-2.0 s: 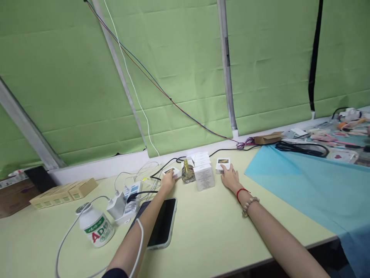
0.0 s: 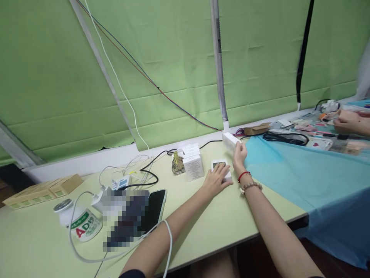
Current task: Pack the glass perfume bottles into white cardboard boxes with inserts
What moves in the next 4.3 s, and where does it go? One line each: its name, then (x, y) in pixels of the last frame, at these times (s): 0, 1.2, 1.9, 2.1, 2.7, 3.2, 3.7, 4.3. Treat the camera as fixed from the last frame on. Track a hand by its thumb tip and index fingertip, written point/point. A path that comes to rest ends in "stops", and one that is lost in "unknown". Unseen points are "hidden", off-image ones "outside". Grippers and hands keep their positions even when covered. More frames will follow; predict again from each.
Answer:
white perfume box with picture: (220, 168) (214, 156) (213, 157) (212, 156) (211, 157) (214, 158) stops
white perfume box with picture: (231, 142) (221, 150) (219, 151) (218, 150) (216, 150) stops
left hand: (232, 184)/(230, 168) (220, 172)/(221, 170) (221, 170)/(219, 165) (220, 171)/(220, 169) (220, 172)/(220, 169) (219, 171)/(211, 160) stops
right hand: (239, 142)/(235, 142) (219, 158)/(225, 147) (215, 157)/(224, 151) (215, 156)/(222, 149) (214, 157)/(220, 150) (219, 152)/(220, 151) (223, 153)/(222, 152) (224, 153)/(223, 150)

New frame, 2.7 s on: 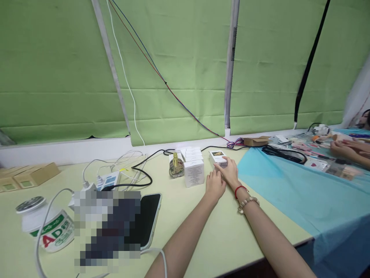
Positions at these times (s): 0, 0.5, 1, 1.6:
left hand: (221, 180)/(221, 177) (219, 180)/(212, 166) stops
right hand: (216, 164)/(222, 157) (223, 159)/(223, 158) (226, 161)/(224, 159) (226, 161)/(226, 158)

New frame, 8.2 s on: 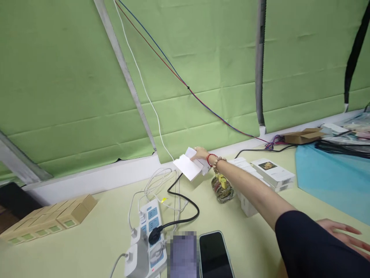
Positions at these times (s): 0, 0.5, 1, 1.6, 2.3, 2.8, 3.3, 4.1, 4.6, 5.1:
white folding cardboard box: hidden (275, 148) (298, 161) (304, 186) (321, 226) (315, 225) (325, 229) (331, 246) (313, 248) (317, 246)
flat white cardboard blank: hidden (291, 155) (336, 175) (346, 186) outside outside outside outside outside outside

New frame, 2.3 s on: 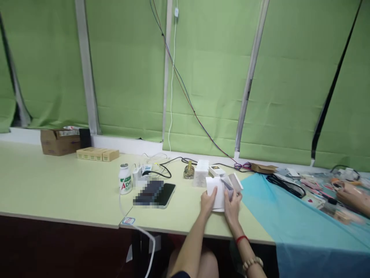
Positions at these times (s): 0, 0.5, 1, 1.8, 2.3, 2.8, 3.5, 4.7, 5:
white folding cardboard box: (216, 193) (216, 193) (218, 195) (213, 198) (205, 196) (207, 196) (205, 193) (197, 193) (197, 195)
flat white cardboard blank: (233, 184) (233, 191) (231, 190) (226, 196) (236, 187) (229, 187) (221, 187) stops
left hand: (216, 186)/(214, 191) (209, 186)/(210, 191) (213, 186)/(215, 194) (207, 191)/(210, 198) (197, 189)/(207, 196) (199, 189)/(207, 194) (202, 191)/(200, 188) (194, 189)/(190, 184) (194, 188)/(191, 185)
right hand: (226, 189)/(229, 187) (233, 193)/(231, 195) (235, 192)/(231, 190) (224, 197)/(222, 194) (240, 195)/(243, 191) (235, 195)/(238, 189) (216, 195)/(212, 193) (199, 196)/(198, 189) (200, 196)/(199, 187)

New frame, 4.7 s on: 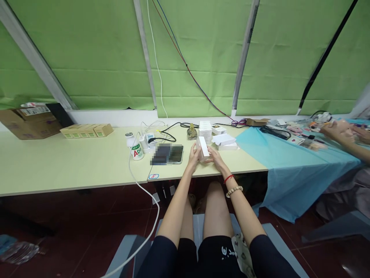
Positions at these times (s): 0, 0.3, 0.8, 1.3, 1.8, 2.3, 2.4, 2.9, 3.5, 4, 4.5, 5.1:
white folding cardboard box: (203, 148) (204, 149) (203, 149) (202, 149) (212, 150) (209, 150) (209, 149) (208, 148) (212, 148) (211, 148) (215, 153) (248, 146)
left hand: (201, 145)/(195, 143) (200, 145)/(196, 144) (202, 145)/(197, 143) (205, 147)/(201, 142) (210, 152)/(208, 143) (206, 149)/(203, 142) (208, 150)/(203, 142) (211, 153)/(204, 144) (205, 147)/(205, 144) (202, 146)/(208, 148) (213, 157)/(208, 148) (223, 146)/(223, 138)
right hand: (207, 149)/(203, 145) (207, 149)/(204, 144) (204, 153)/(204, 144) (202, 153)/(205, 142) (217, 144)/(211, 144) (207, 147)/(206, 145) (208, 146)/(207, 144) (213, 145)/(209, 143) (215, 143)/(210, 142) (215, 143)/(210, 144) (212, 152)/(213, 147) (249, 142)/(247, 143)

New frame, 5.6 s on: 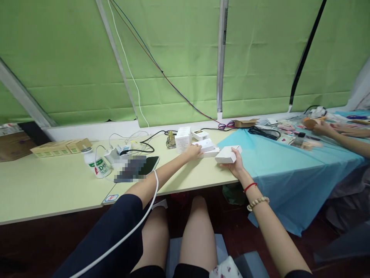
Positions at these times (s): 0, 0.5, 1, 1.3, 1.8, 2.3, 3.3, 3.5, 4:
white folding cardboard box: (228, 155) (224, 156) (225, 155) (225, 156) (224, 158) (169, 137) (162, 147) (165, 146) (164, 149)
flat white cardboard blank: (206, 144) (202, 133) (199, 147) (199, 147) (199, 147) (199, 147) (199, 147) (199, 147) hidden
white cardboard insert: (210, 152) (210, 152) (208, 152) (193, 160) (176, 160) (170, 159) (173, 168) stops
left hand: (202, 152)/(200, 149) (198, 139)/(202, 133) (210, 161)/(209, 153) (193, 165)/(191, 159) (178, 169)/(167, 155) (179, 170)/(159, 154) (176, 164)/(166, 156) (175, 164)/(163, 157) (174, 164)/(163, 161)
right hand: (230, 149)/(224, 150) (227, 149)/(222, 151) (227, 149)/(223, 151) (226, 151)/(225, 152) (223, 152)/(223, 153) (165, 151)/(171, 118) (149, 138)/(163, 128) (155, 138)/(169, 130) (157, 143)/(169, 131)

